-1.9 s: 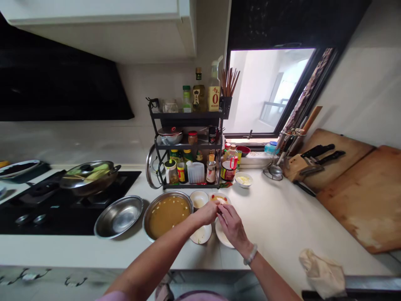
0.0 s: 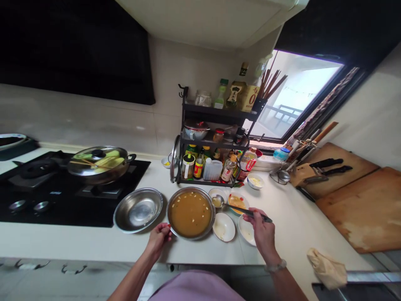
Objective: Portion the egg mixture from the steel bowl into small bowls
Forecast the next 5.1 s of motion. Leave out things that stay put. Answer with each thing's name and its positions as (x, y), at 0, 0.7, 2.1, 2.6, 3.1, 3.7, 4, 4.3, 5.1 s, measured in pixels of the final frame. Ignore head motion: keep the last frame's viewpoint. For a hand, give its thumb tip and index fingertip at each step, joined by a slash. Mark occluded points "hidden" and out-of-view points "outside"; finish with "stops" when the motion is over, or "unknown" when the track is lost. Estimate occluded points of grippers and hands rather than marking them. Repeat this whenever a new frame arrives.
long-handled steel ladle: (238, 209) (250, 207) (236, 213) (242, 208) (251, 215) (259, 216) (258, 216) (243, 212) (249, 210)
right hand: (255, 209)/(250, 210) (259, 213)/(255, 209) (252, 215)/(248, 214) (254, 220)/(250, 214) (264, 217)/(262, 217) (274, 219)/(274, 221) (272, 218)/(273, 221) (260, 214)/(257, 215) (261, 217)/(258, 214)

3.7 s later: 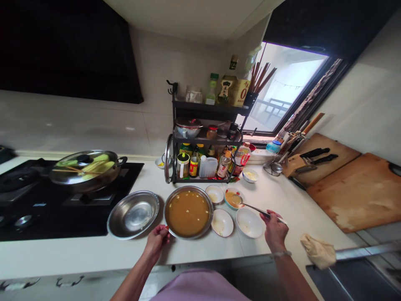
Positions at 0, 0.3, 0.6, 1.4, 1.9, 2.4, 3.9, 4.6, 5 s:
long-handled steel ladle: (255, 209) (254, 209) (240, 207) (246, 204) (250, 208) (253, 209) (248, 206) (254, 208) (243, 206)
right hand: (270, 210)/(269, 213) (268, 210)/(268, 213) (257, 208)/(254, 209) (258, 210)/(255, 208) (264, 211)/(263, 212) (266, 210)/(267, 212) (258, 209)/(256, 209) (268, 210)/(268, 213) (259, 206)/(258, 209)

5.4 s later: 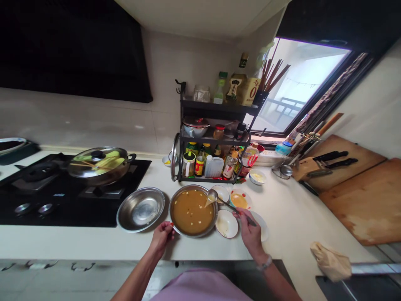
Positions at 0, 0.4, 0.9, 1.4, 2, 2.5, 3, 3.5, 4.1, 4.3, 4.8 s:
long-handled steel ladle: (229, 207) (245, 202) (255, 210) (262, 211) (234, 209) (251, 204) (256, 210) (259, 210) (236, 207) (227, 211) (255, 206)
right hand: (241, 214)/(237, 210) (255, 212)/(251, 207) (267, 213)/(264, 212) (277, 212)/(277, 215) (249, 211)/(244, 210) (263, 212)/(259, 208) (270, 212)/(268, 214) (276, 213)/(276, 216) (252, 210)/(247, 208) (238, 223)/(233, 216) (265, 211)/(262, 208)

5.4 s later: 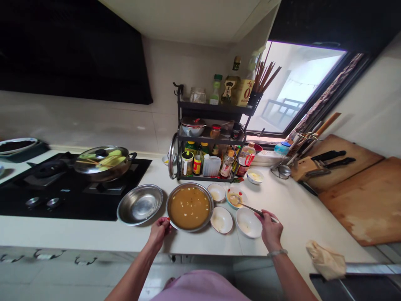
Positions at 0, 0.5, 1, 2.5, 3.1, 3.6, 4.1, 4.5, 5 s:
long-handled steel ladle: (251, 208) (254, 208) (230, 205) (253, 207) (246, 204) (220, 205) (248, 203) (247, 207) (253, 207)
right hand: (263, 210)/(263, 211) (267, 210)/(267, 212) (243, 206)/(241, 206) (265, 209)/(266, 211) (261, 206)/(261, 208) (229, 217)/(225, 212) (257, 208)/(256, 206) (256, 209)/(256, 209) (266, 210)/(266, 211)

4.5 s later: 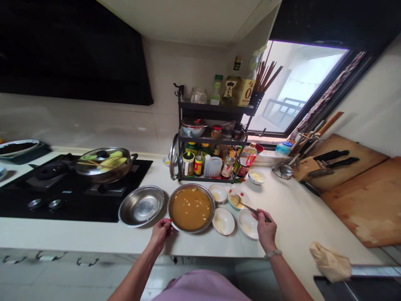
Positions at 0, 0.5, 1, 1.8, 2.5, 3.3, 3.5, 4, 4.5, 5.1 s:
long-handled steel ladle: (249, 208) (255, 208) (245, 205) (244, 202) (251, 209) (237, 206) (226, 206) (238, 202) (249, 207) (254, 210)
right hand: (258, 211)/(258, 210) (268, 211)/(269, 213) (261, 207)/(260, 209) (252, 211)/(250, 207) (264, 210)/(264, 212) (253, 206)/(253, 208) (239, 209)/(237, 208) (247, 214)/(245, 209) (257, 213)/(257, 211) (268, 212)/(270, 215)

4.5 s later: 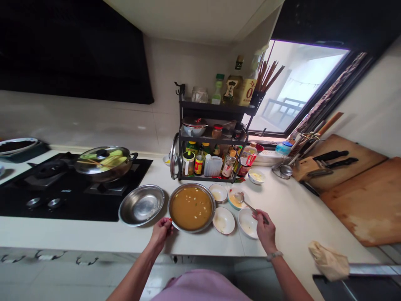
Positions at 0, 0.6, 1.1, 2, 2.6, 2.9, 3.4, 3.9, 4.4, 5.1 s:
long-handled steel ladle: (249, 207) (254, 209) (236, 207) (251, 205) (253, 209) (251, 206) (222, 209) (247, 203) stops
right hand: (257, 212)/(257, 211) (268, 212)/(270, 215) (253, 208)/(251, 209) (259, 210)/(257, 209) (265, 211)/(267, 212) (266, 208)/(266, 210) (234, 214)/(230, 212) (254, 210)/(252, 207) (256, 209)/(255, 209) (264, 206)/(263, 207)

